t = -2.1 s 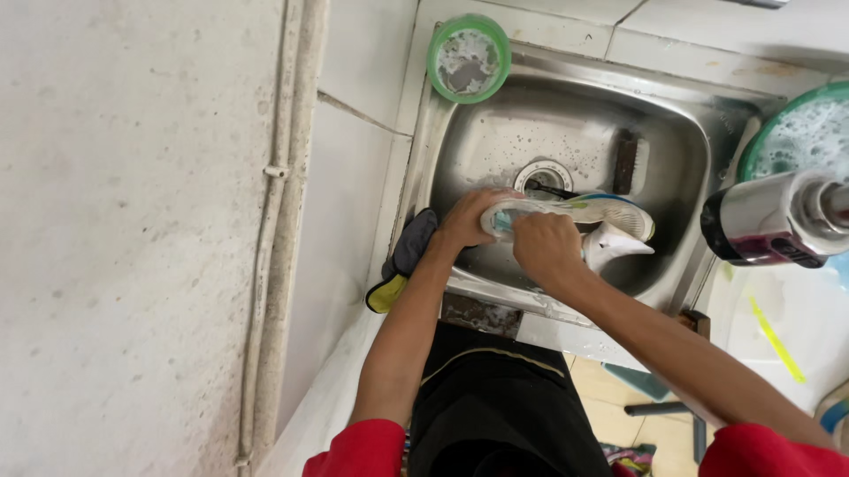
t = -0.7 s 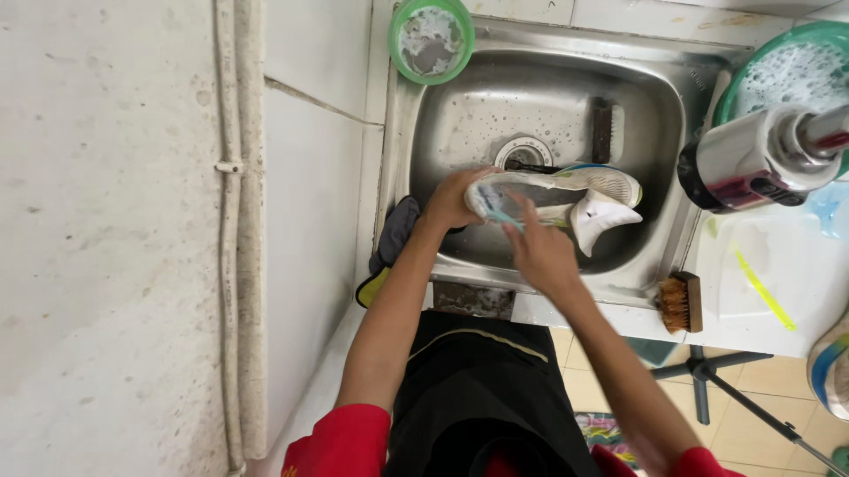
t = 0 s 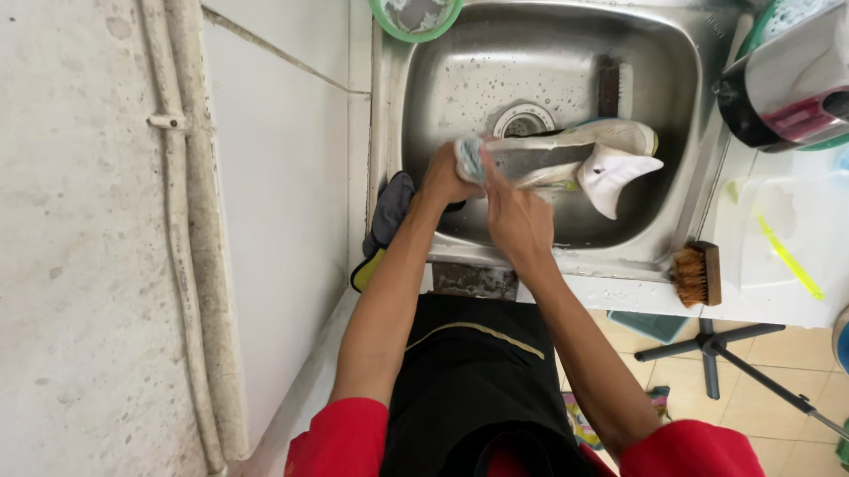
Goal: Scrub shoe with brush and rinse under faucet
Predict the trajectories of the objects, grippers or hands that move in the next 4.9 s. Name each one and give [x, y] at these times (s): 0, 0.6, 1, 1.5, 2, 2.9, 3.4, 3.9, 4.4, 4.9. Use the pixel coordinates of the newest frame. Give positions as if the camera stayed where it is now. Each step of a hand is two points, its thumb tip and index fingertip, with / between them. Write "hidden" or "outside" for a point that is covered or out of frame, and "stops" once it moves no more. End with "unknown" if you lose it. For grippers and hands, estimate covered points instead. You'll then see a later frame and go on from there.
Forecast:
white sneaker: [560, 162] [581, 167] [568, 166] [567, 165] [562, 171] [554, 170] [559, 176] [557, 174] [564, 169] [567, 172]
light blue scrub brush: [475, 164] [492, 138] [459, 170] [474, 156] [470, 165] [471, 185] [467, 162] [468, 185] [478, 162] [478, 167]
left hand: [514, 193]/[493, 138] [498, 200]/[502, 163] [498, 183]/[499, 163] [510, 194]/[496, 143] [521, 197]/[501, 151] [516, 186]/[516, 122] [510, 187]/[506, 135] [503, 162]/[493, 129] [516, 201]/[500, 139] [516, 186]/[504, 140]
right hand: [492, 190]/[484, 160] [509, 164]/[497, 139] [484, 196]/[470, 182] [501, 183]/[481, 158] [490, 193]/[476, 164] [485, 212]/[480, 186] [487, 189]/[478, 157] [480, 215]/[477, 186] [490, 195]/[486, 162] [493, 201]/[490, 170]

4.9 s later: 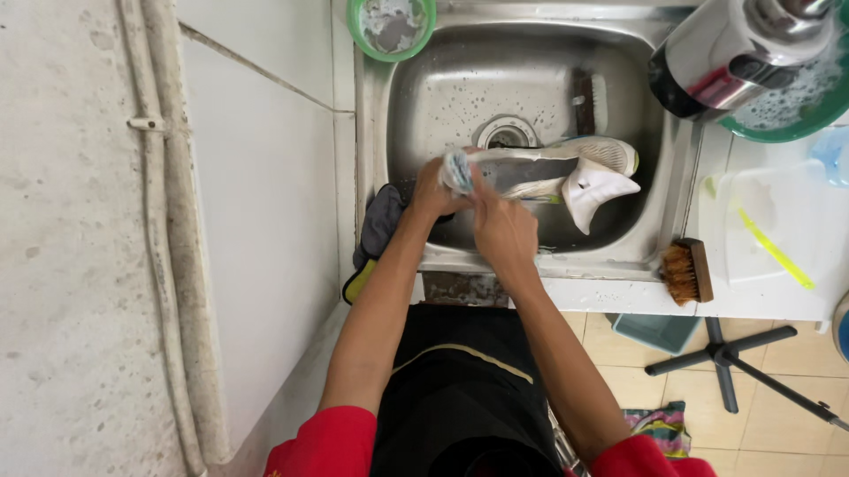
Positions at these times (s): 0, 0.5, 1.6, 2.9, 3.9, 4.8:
white sneaker: [547, 174] [544, 171] [534, 174] [543, 171] [498, 159] [494, 184]
light blue scrub brush: [460, 174] [463, 202] [457, 183] [591, 151] [638, 194] [591, 158]
left hand: [500, 191]/[486, 148] [493, 185]/[491, 141] [444, 181]/[450, 193] [491, 172]/[485, 167] [571, 228]/[553, 223] [566, 203]/[567, 202]
right hand: [477, 206]/[472, 176] [478, 233]/[469, 205] [475, 207]/[467, 185] [590, 181]/[598, 151] [651, 246]/[641, 212] [594, 200]/[591, 173]

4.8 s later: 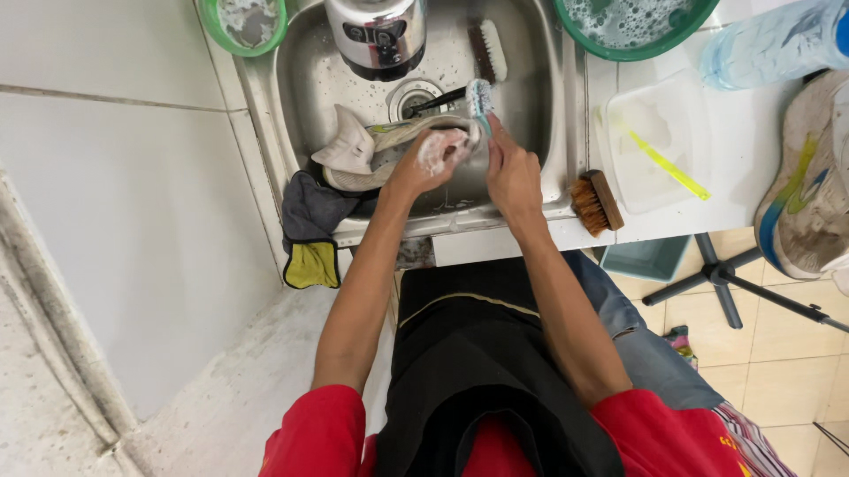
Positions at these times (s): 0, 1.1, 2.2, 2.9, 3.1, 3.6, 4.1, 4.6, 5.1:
white sneaker: [391, 152] [422, 143] [415, 154] [436, 147] [438, 140] [443, 146] [447, 149] [441, 154] [438, 159]
light blue scrub brush: [483, 109] [473, 135] [506, 142] [514, 141] [529, 147] [526, 126] [518, 156] [503, 167] [513, 142]
left hand: [470, 158]/[473, 156] [426, 175]/[428, 170] [496, 140]/[495, 130] [516, 197]/[504, 182] [506, 171]/[504, 169] [504, 165]/[499, 171] [496, 162]/[492, 172] [490, 180]/[484, 186] [485, 183]/[490, 184]
right hand: [493, 150]/[488, 123] [493, 180]/[482, 152] [511, 184]/[510, 159] [524, 180]/[514, 155] [534, 193]/[530, 168] [536, 176]/[533, 148] [533, 205]/[523, 174] [522, 217]/[512, 185] [531, 190]/[520, 161]

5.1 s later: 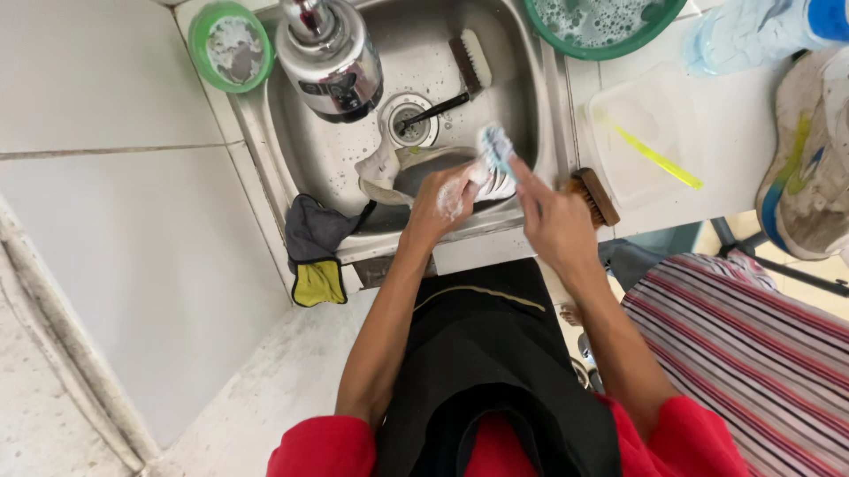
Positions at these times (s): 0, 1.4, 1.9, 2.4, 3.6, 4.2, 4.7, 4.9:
white sneaker: [427, 172] [461, 150] [461, 149] [463, 144] [464, 153] stops
light blue scrub brush: [499, 151] [443, 209] [467, 210] [432, 224] [491, 203] [474, 205] [474, 203] [438, 220]
left hand: [477, 191]/[481, 192] [423, 195]/[432, 220] [440, 214]/[462, 154] [468, 206]/[478, 148] [431, 141]/[469, 167] [431, 140]/[474, 166] [427, 137]/[474, 153] [427, 125]/[482, 156]
right hand: [520, 197]/[507, 169] [473, 256]/[457, 224] [492, 253]/[480, 222] [461, 266]/[444, 240] [512, 251]/[504, 218] [500, 251]/[488, 218] [495, 248]/[488, 219] [468, 262]/[456, 232]

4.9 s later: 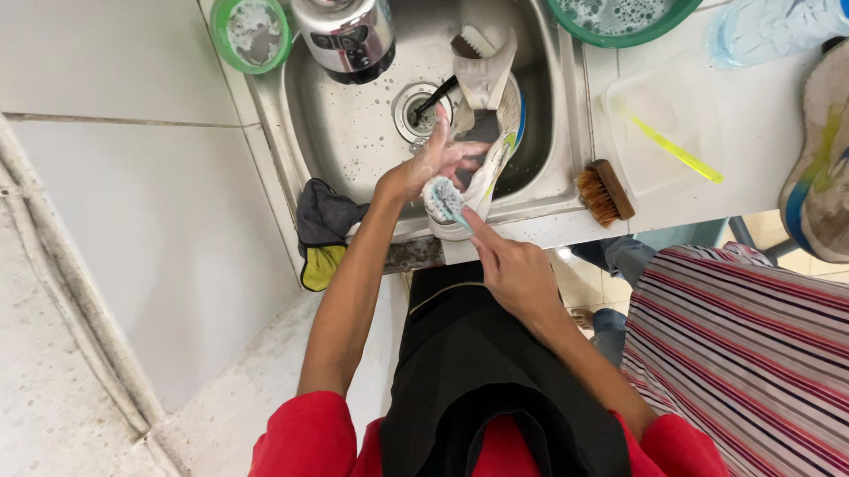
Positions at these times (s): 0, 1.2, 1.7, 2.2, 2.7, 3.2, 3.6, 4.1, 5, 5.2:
white sneaker: [480, 138] [480, 137] [479, 133] [488, 145] [410, 141] [403, 121] [409, 108] [472, 151] [476, 156] [472, 162]
light blue scrub brush: [448, 205] [524, 161] [551, 139] [560, 88] outside [362, 120] hidden hidden hidden hidden
left hand: [440, 109]/[494, 145] [434, 112]/[490, 147] [491, 201]/[485, 159] [464, 206]/[462, 202] [376, 120]/[360, 98] [316, 80]/[341, 46] [367, 75]/[374, 77] [361, 74]/[380, 78] [366, 70]/[389, 63] [364, 66]/[384, 68]
right hand: [477, 248]/[466, 218] [546, 207]/[539, 178] [565, 186]/[560, 148] [566, 155]/[572, 117] [608, 45]/[612, 9] [384, 142]/[367, 121] [411, 172]/[416, 151] [427, 196]/[432, 195] [398, 158]/[411, 152] [411, 181]/[427, 170]

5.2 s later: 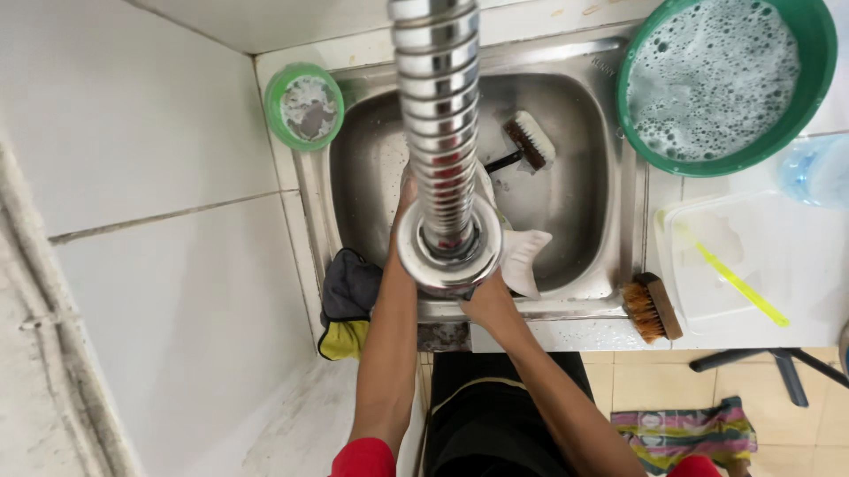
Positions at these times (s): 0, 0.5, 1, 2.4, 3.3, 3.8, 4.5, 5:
white sneaker: [511, 245] [505, 235] [490, 206] [481, 207] [471, 182] [466, 164] [451, 198] [432, 201]
light blue scrub brush: hidden hidden [434, 160] [447, 170] [464, 180] [462, 193] [458, 212] [429, 221]
left hand: [412, 136]/[432, 139] [411, 187]/[419, 184] [407, 220]/[388, 214] [415, 143]/[454, 132] [395, 154]/[449, 127] [467, 158]/[467, 118] [425, 208]/[434, 213] [408, 209]/[415, 233]
right hand: [448, 263]/[463, 246] [459, 259]/[450, 249] [441, 244]/[435, 221] [451, 275]/[447, 250] [474, 257]/[466, 226] [469, 219]/[471, 197] [475, 252]/[460, 225] [460, 251]/[442, 225]

